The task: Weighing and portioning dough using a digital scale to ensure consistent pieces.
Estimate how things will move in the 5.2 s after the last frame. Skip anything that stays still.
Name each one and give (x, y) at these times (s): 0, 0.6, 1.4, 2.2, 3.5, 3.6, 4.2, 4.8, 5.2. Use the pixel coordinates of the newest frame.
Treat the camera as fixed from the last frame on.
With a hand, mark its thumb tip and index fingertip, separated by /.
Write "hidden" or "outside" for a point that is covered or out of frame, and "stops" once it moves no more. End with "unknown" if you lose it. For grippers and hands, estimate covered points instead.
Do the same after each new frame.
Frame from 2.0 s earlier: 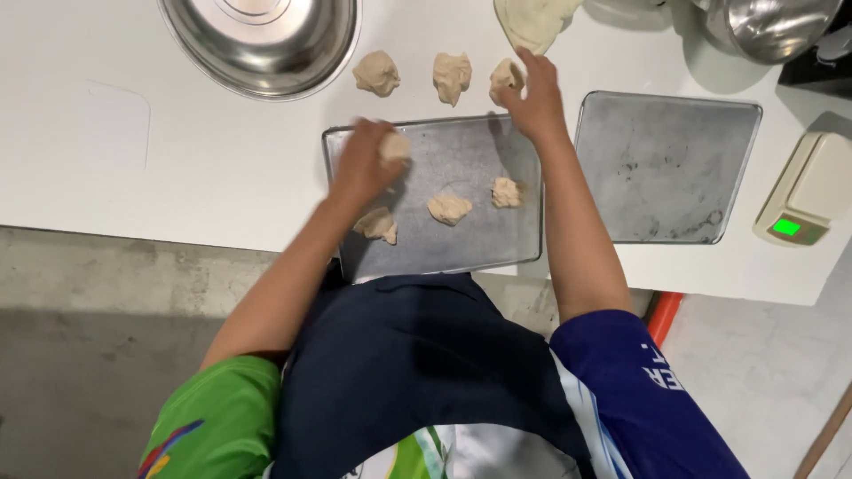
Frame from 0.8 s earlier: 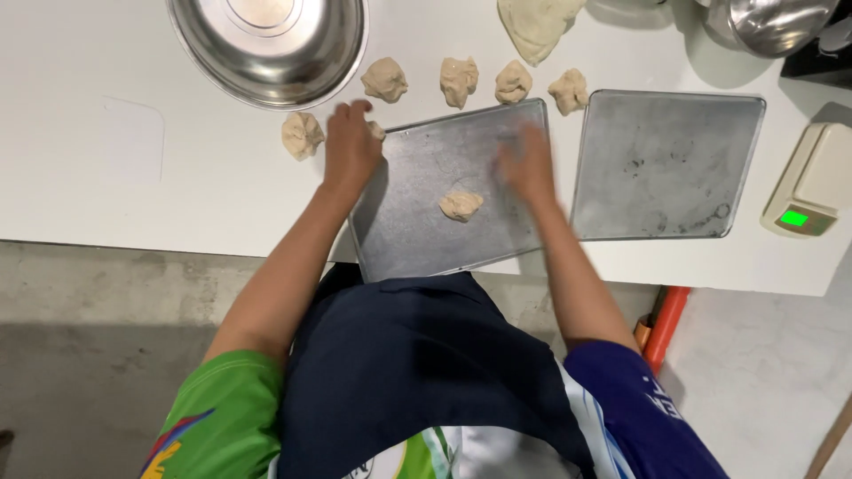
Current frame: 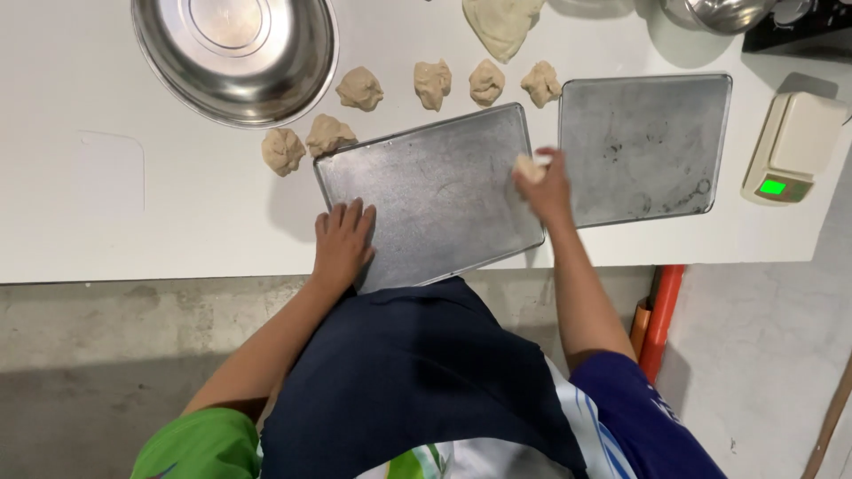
shiny metal baking tray: (429, 198) (447, 198) (439, 162) (482, 186) (533, 195) (531, 194) (535, 197) (461, 187) (461, 187)
dough piece: (530, 168) (554, 90) (617, 112) stops
clear plastic bag of shortening: (502, 23) (502, 23) (502, 23) (502, 23) (502, 23) (502, 23) (502, 23) (502, 23) outside
left hand: (370, 243)/(372, 207) (369, 246)/(377, 193) (369, 216)/(356, 186) (344, 229)/(344, 217) (299, 200)/(285, 185) (296, 193)/(287, 184) (307, 180)/(297, 166) (324, 146)/(299, 124) (403, 117)/(395, 99)
right hand: (513, 175)/(537, 155) (551, 112)/(558, 93) (467, 186)/(465, 152) (458, 179)/(459, 166) (460, 216)/(465, 192) (458, 217)/(463, 192) (463, 206)/(469, 190) (580, 28)/(590, 9) outside

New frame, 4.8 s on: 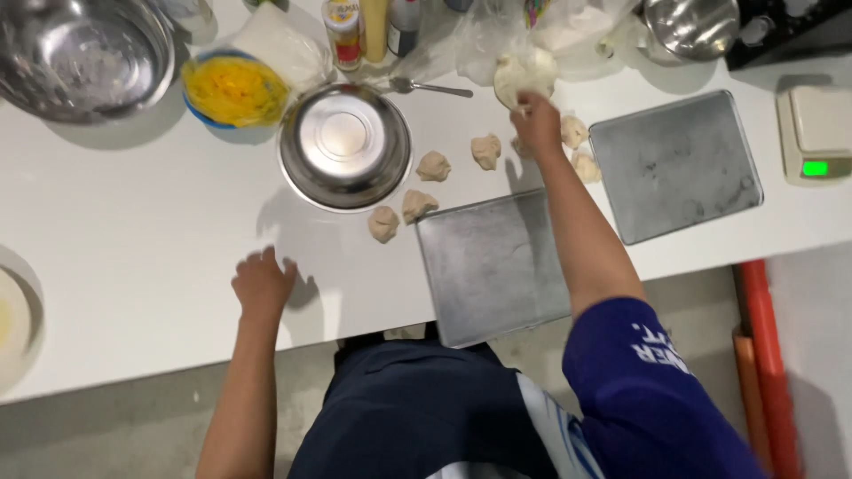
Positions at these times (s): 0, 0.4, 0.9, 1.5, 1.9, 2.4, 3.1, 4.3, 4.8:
clear plastic bag of shortening: (522, 73) (463, 44) (425, 79) (438, 80) (434, 86) (440, 79) (451, 87) (452, 70) (451, 79)
left hand: (296, 266)/(272, 251) (355, 230)/(346, 215) (349, 128)/(341, 117) (431, 117)/(427, 112) (384, 87)/(385, 85) (427, 49)/(421, 53) (423, 66)/(429, 77) (430, 72)/(432, 80) (427, 78)/(426, 86)
right hand: (514, 111)/(519, 94) (473, 60)/(482, 40) (485, 97)/(477, 87) (432, 95)/(456, 44) (507, 105)/(514, 75) (443, 86)/(442, 69) (490, 74)/(459, 55) (448, 71)/(446, 66) (448, 83)/(448, 77)

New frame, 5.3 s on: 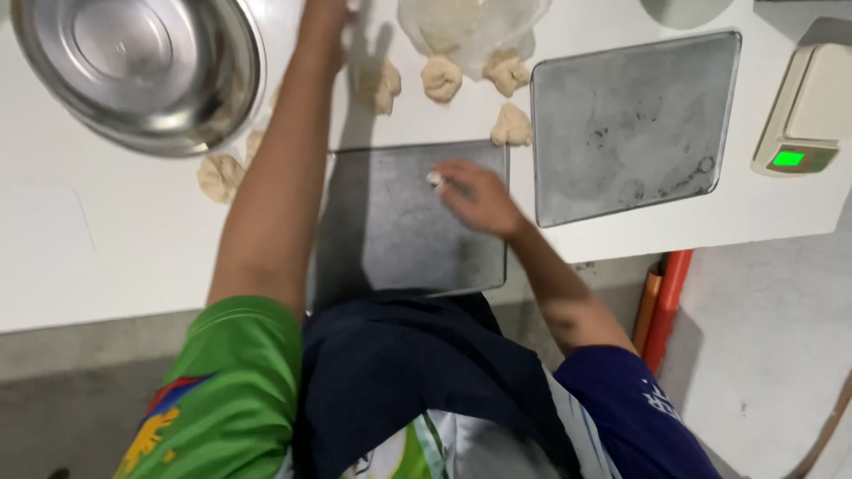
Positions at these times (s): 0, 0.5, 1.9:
shiny metal baking tray: (406, 224) (384, 215) (394, 194)
left hand: outside (285, 294)/(270, 224) (297, 280)/(285, 206)
right hand: (444, 189)/(435, 170) (368, 252)/(363, 220) (310, 184)/(313, 148)

